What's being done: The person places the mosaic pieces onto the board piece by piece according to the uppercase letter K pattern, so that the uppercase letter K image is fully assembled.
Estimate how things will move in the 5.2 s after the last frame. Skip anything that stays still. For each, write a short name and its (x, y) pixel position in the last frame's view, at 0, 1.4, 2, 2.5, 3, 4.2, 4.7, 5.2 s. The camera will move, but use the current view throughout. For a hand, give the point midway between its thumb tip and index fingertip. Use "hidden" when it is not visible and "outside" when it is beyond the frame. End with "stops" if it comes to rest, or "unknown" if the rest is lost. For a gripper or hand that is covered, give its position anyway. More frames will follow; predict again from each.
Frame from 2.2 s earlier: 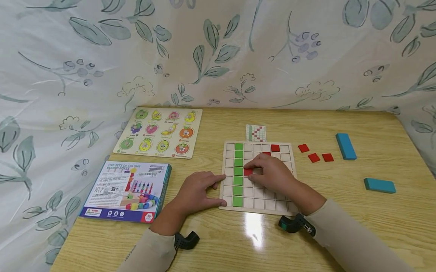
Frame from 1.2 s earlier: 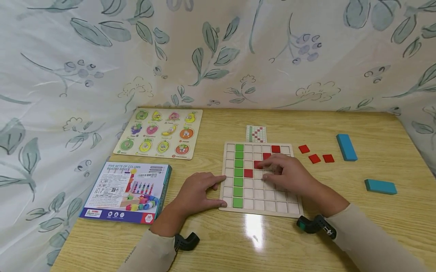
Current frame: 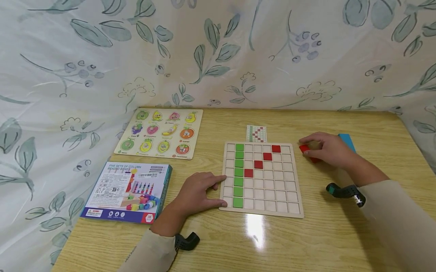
red square mosaic tile: (304, 149) (302, 147) (294, 155) (285, 164) (270, 176) (259, 183) stops
right hand: (304, 148) (302, 147) (295, 157) (286, 167) (270, 179) (259, 186) (269, 183) (294, 173)

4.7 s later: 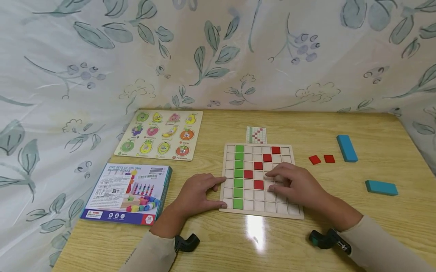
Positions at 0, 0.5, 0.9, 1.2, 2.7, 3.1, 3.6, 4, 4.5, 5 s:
red square mosaic tile: (315, 159) (315, 159) (315, 159) (315, 160) (306, 171) (294, 182) (281, 193) (272, 196) stops
right hand: (269, 184) (294, 174) (310, 162) (314, 162) (307, 172) (294, 183) (281, 195) (272, 199) stops

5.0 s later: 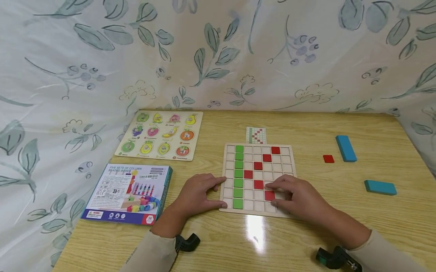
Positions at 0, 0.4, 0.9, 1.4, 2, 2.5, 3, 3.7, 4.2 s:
red square mosaic tile: (328, 159) (328, 159) (328, 159) (328, 159) (327, 162) (320, 167) (302, 184) (286, 207) (282, 208)
right hand: (271, 196) (283, 187) (308, 171) (324, 160) (330, 163) (322, 168) (304, 186) (285, 210) (282, 212)

